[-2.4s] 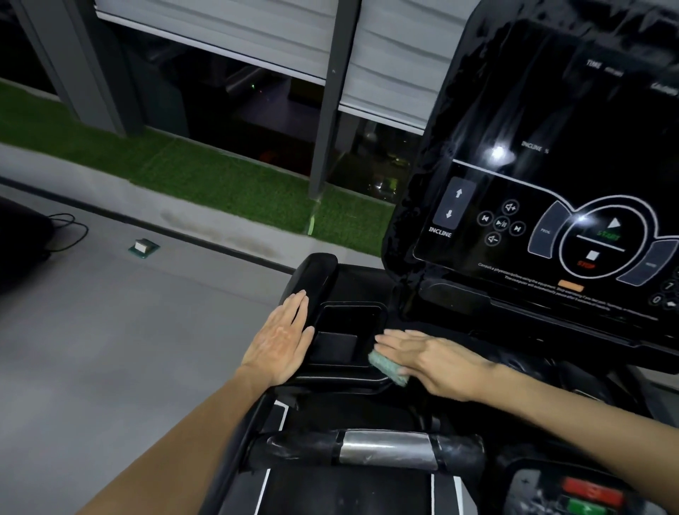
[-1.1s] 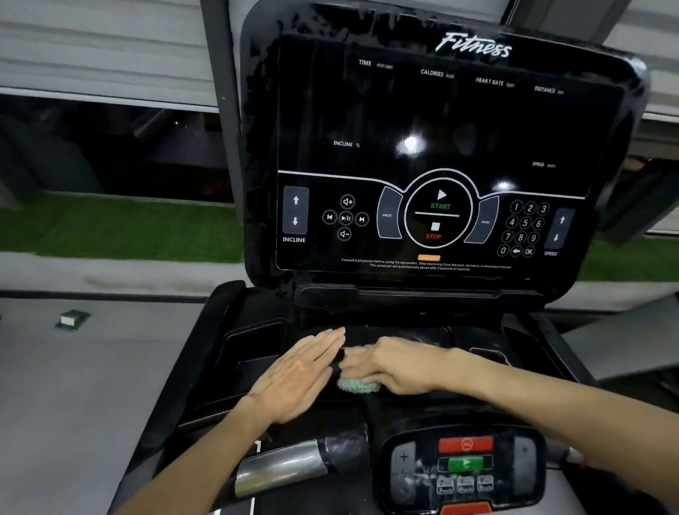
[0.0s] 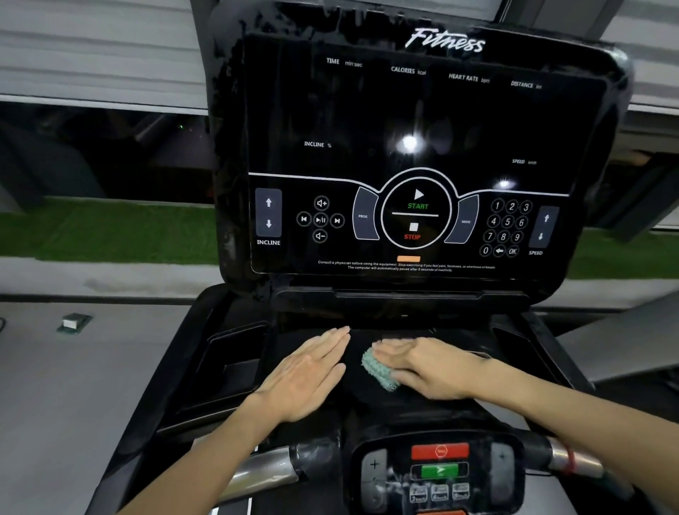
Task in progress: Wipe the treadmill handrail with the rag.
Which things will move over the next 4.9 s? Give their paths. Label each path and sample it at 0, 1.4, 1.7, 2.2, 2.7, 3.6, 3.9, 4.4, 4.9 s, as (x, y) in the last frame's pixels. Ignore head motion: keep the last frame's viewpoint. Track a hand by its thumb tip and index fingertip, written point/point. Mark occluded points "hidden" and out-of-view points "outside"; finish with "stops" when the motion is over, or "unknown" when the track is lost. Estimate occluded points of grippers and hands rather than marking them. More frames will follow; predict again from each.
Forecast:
green cleaning rag: (379, 368) (380, 370) (390, 356) (375, 351) (359, 349) (385, 347) (407, 358) (398, 347) (400, 347)
left hand: (343, 365)/(349, 330) (390, 267)/(401, 258) (376, 288)/(392, 246) stops
right hand: (390, 372)/(369, 346) (389, 368)/(363, 345) (397, 352)/(375, 332) (386, 344)/(359, 328) (365, 352)/(350, 335) (393, 351)/(378, 337) (418, 359)/(397, 346) (406, 344)/(392, 331) (404, 347)/(391, 329)

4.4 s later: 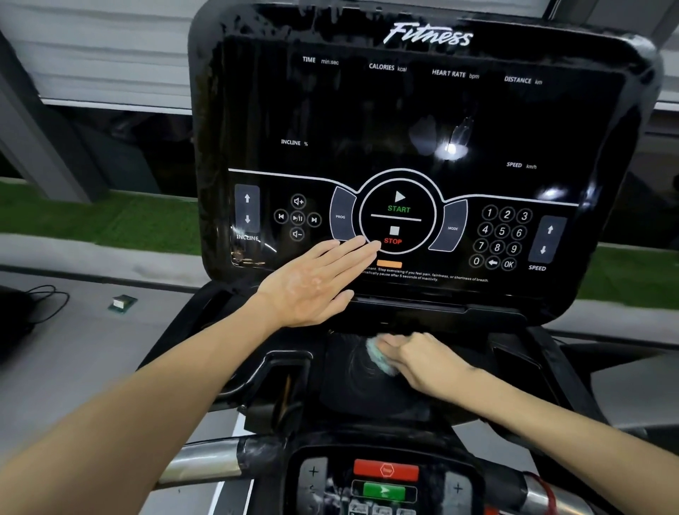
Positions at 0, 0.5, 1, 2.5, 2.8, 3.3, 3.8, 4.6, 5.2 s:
green cleaning rag: (380, 356) (382, 356) (383, 367) (359, 401) (410, 403) (398, 361) (377, 359) (442, 220) (423, 197)
left hand: (350, 288)/(368, 246) (350, 288)/(368, 246) (350, 289)/(368, 247) (351, 289)/(368, 247) (351, 289)/(367, 247) (350, 290)/(368, 247) (350, 289)/(367, 249) (439, 206)/(454, 175) (389, 249)/(410, 190)
right hand: (388, 354)/(377, 339) (384, 357)/(375, 337) (397, 373)/(376, 343) (369, 398)/(350, 395) (416, 400)/(405, 406) (414, 363)/(392, 353) (392, 357)/(373, 346) (464, 227)/(436, 206) (496, 179)/(473, 165)

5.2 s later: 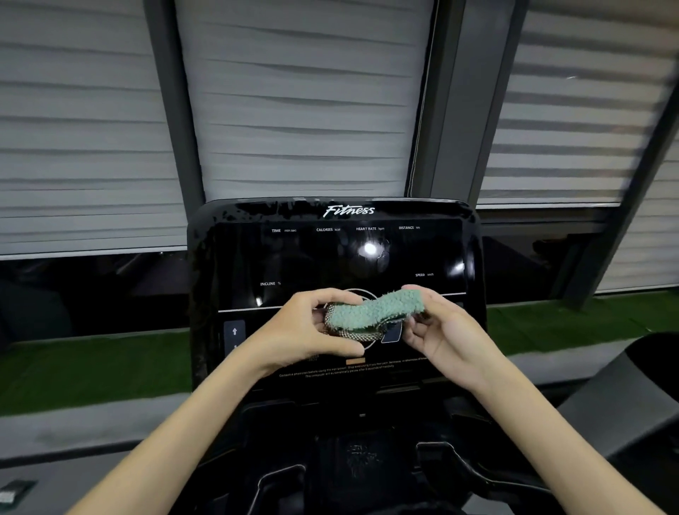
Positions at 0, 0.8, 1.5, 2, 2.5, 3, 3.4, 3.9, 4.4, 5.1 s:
green cleaning rag: (373, 313) (372, 336) (401, 335) (392, 348) (402, 352) (378, 367) (398, 350) (375, 360) (355, 337) (396, 375)
left hand: (362, 352)/(365, 311) (340, 303)/(358, 310) (391, 343)/(382, 343) (403, 346)/(397, 323) (386, 330)/(392, 328) (391, 336)/(387, 327) (401, 302)/(411, 305) (394, 292)/(406, 287) (363, 268)/(380, 254) (389, 368)/(386, 332)
right hand: (412, 295)/(397, 290) (399, 303)/(389, 318) (414, 280)/(398, 284) (406, 299)/(390, 291) (391, 314)/(386, 291) (421, 338)/(409, 327) (399, 316)/(410, 309) (408, 299)/(403, 272) (380, 338)/(368, 327) (385, 340)/(374, 326)

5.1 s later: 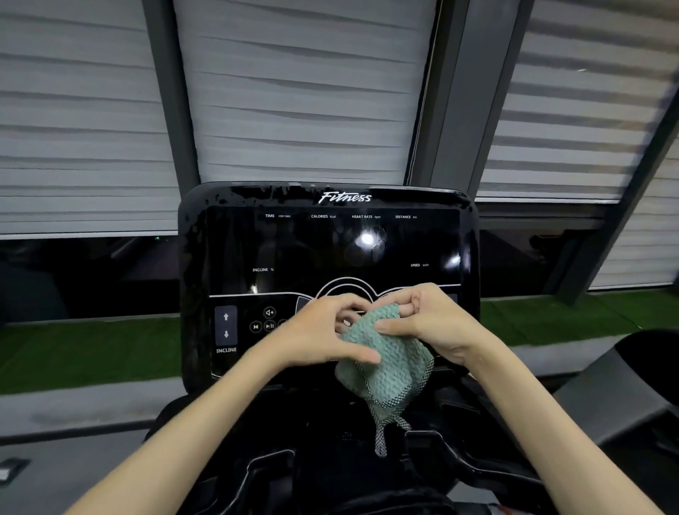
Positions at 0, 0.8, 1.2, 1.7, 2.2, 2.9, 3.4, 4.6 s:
green cleaning rag: (386, 364) (356, 342) (348, 322) (359, 329) (364, 343) (357, 425) (354, 430) (330, 459)
left hand: (379, 357)/(378, 321) (352, 314)/(349, 291) (328, 306)/(346, 292) (329, 293)/(347, 282) (366, 330)/(372, 321) (334, 363)/(350, 329) (331, 359)/(342, 328) (330, 360)/(340, 334)
right hand: (376, 329)/(366, 315) (372, 338)/(373, 308) (348, 358)/(341, 321) (374, 324)/(368, 308) (371, 335)/(371, 311) (382, 446)/(361, 419) (380, 454)/(362, 434) (346, 456)/(332, 454)

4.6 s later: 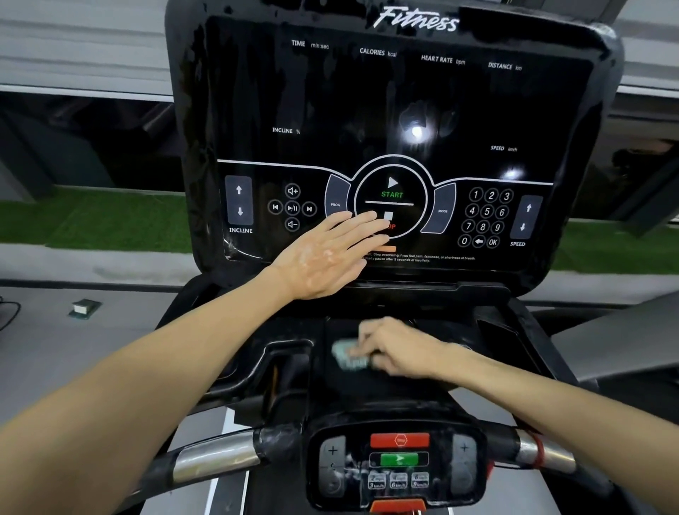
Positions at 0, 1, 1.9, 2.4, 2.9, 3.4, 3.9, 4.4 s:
green cleaning rag: (349, 355) (399, 378) (334, 359) (410, 372) (402, 334) (477, 309) (532, 274) (561, 253)
left hand: (362, 258)/(379, 229) (362, 257)/(375, 229) (362, 257)/(375, 229) (360, 257)/(373, 228) (361, 257)/(373, 230) (394, 255)/(408, 228) (536, 263)/(541, 243) (588, 275)/(559, 240)
right hand: (367, 355)/(353, 351) (421, 368)/(392, 371) (343, 366)/(332, 365) (421, 367)/(420, 383) (404, 354)/(403, 336) (483, 311)/(486, 299) (560, 265)/(526, 249) (582, 258)/(563, 248)

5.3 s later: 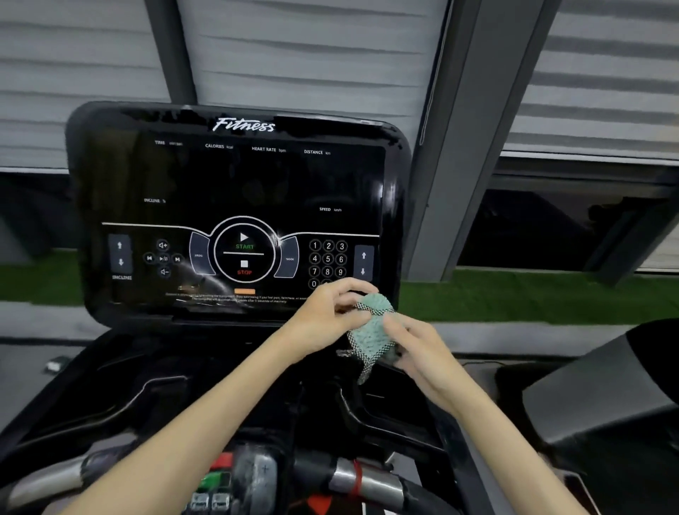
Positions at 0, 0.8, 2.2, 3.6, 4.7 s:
green cleaning rag: (371, 331) (359, 377) (291, 365) (337, 395) (349, 400)
left hand: (370, 314)/(380, 292) (292, 301)/(307, 269) (292, 306)/(307, 278) (342, 327)/(364, 297) (403, 212)/(401, 172)
right hand: (383, 316)/(363, 318) (360, 372)/(367, 369) (313, 382)/(288, 359) (355, 414)/(336, 389) (361, 422)/(348, 390)

